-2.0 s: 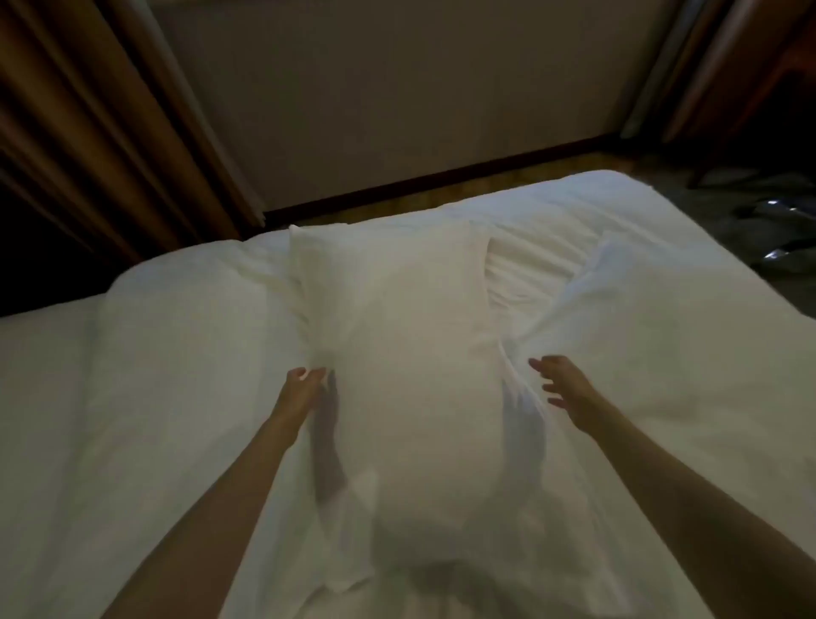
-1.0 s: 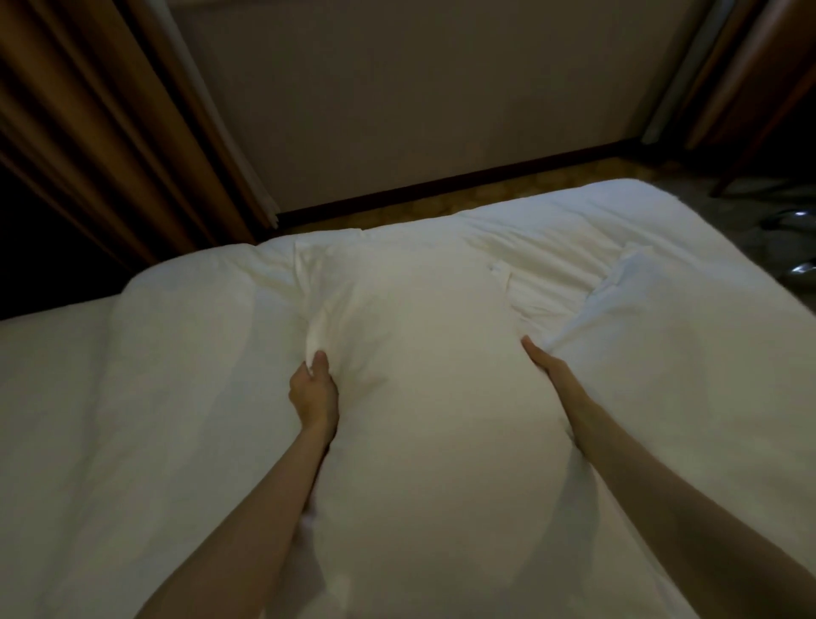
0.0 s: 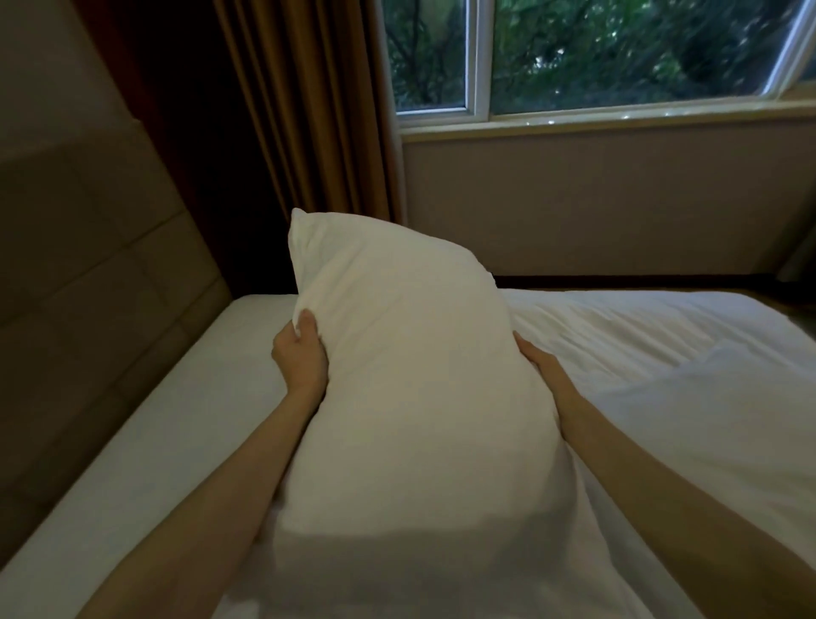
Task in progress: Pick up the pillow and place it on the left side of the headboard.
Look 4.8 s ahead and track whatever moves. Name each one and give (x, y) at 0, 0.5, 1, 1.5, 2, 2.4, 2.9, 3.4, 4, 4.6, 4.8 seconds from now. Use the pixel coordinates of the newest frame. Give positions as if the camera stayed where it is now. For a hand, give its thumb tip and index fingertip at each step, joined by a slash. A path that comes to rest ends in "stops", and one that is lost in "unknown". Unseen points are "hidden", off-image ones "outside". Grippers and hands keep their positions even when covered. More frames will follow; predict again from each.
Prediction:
white pillow: (427, 396) (287, 436) (153, 468) (130, 456) (75, 422) (49, 376) (64, 344) (136, 289) (185, 303) (181, 299) (186, 281)
left hand: (303, 311)/(319, 334) (162, 341)/(175, 357) (42, 364)/(40, 374) outside/(20, 367) outside outside outside/(2, 277) (99, 218)/(105, 230) (157, 285)/(153, 285) (158, 258)/(154, 268) (167, 233)/(165, 243)
right hand: (514, 336)/(498, 337) (376, 367)/(372, 369) (243, 405)/(256, 404) (225, 384)/(222, 389) (173, 354)/(182, 366) (128, 336)/(155, 347) (156, 330)/(167, 340) (206, 284)/(196, 295) (209, 297)/(233, 300) (218, 299)/(230, 312) (225, 279)/(229, 286)

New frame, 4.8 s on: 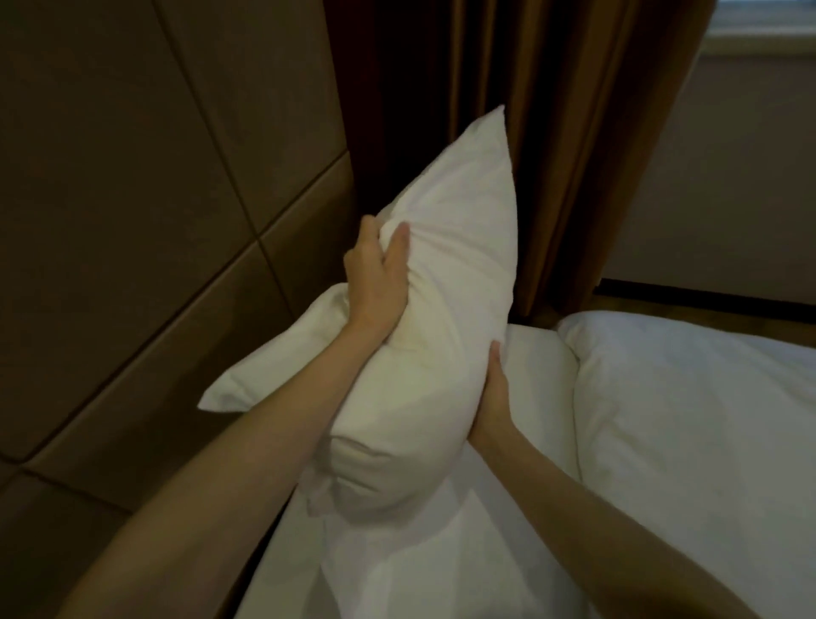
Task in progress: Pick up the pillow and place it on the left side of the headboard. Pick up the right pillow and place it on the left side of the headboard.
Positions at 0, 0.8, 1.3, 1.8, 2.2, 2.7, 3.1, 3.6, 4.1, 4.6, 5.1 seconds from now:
white pillow: (414, 345) (387, 351) (373, 364) (373, 364) (385, 344) stops
left hand: (400, 224)/(391, 251) (313, 335)/(289, 370) (279, 370)/(256, 369) (351, 370)/(340, 332) (282, 420)/(268, 411) (293, 512)/(317, 505) outside unknown
right hand: (490, 340)/(467, 340) (440, 372)/(463, 360) (415, 403)/(444, 377) (429, 438)/(438, 430) (450, 462)/(445, 467) (663, 527)/(612, 522) unknown

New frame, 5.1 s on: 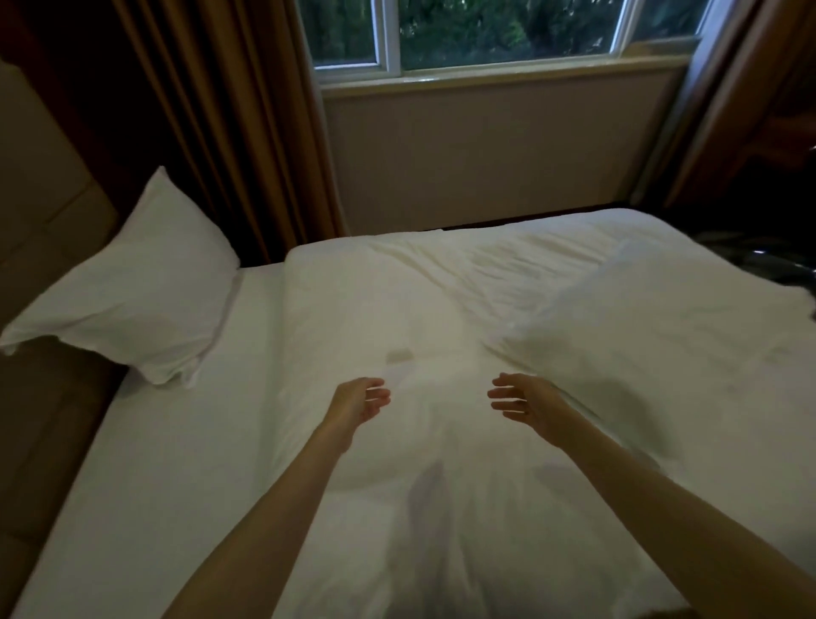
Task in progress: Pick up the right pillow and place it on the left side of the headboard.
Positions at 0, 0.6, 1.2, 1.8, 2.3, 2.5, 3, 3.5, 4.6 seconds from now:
white pillow: (657, 345) (657, 345) (657, 345) (657, 345) (640, 343) (639, 340) (644, 341) (550, 331) (434, 454)
left hand: (374, 385)/(386, 384) (518, 373)/(523, 376) (562, 318)/(563, 323) (603, 313)/(571, 300) (599, 319)/(555, 315) (615, 308)/(573, 305) (671, 262)/(638, 254) (573, 253)/(544, 232) (348, 480)/(333, 494)
right hand: (500, 379)/(491, 386) (673, 379)/(666, 385) (743, 360)/(738, 365) (725, 353)/(734, 373) (687, 344)/(696, 369) (688, 336)/(700, 355) (727, 318)/(725, 327) (642, 294)/(642, 293) (507, 421)/(508, 415)

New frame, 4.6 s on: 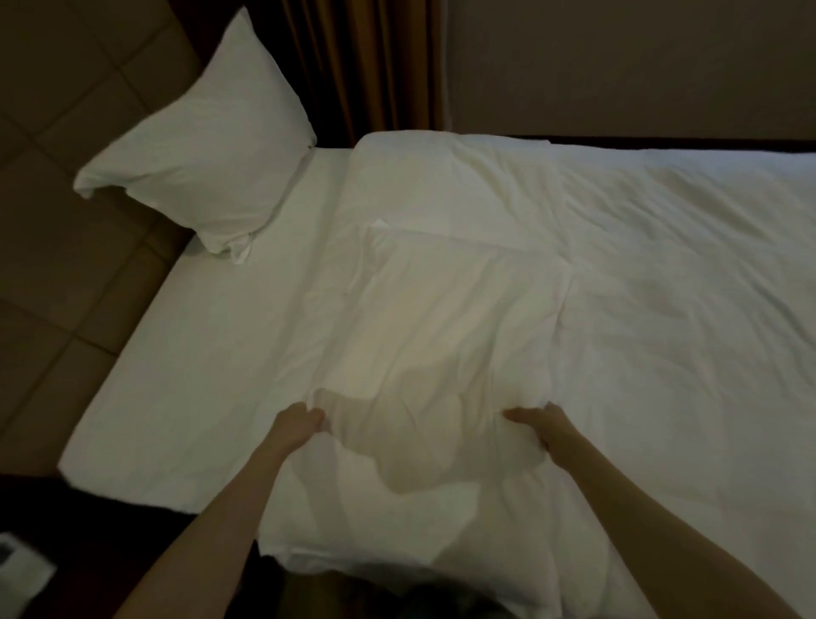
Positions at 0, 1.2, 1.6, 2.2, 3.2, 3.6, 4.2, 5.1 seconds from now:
white pillow: (427, 408) (421, 391) (394, 356) (249, 310) (40, 290) (39, 311) (20, 318) (5, 325)
left hand: (317, 411)/(306, 416) (360, 323)/(367, 338) (318, 265)/(318, 287) (113, 207)/(134, 222) outside outside outside outside
right hand: (504, 417)/(513, 407) (481, 355)/(506, 368) (456, 313)/(486, 303) (292, 236)/(323, 217) (115, 312)/(131, 316) (75, 277)/(93, 271) (41, 221)/(29, 216) outside/(5, 212)

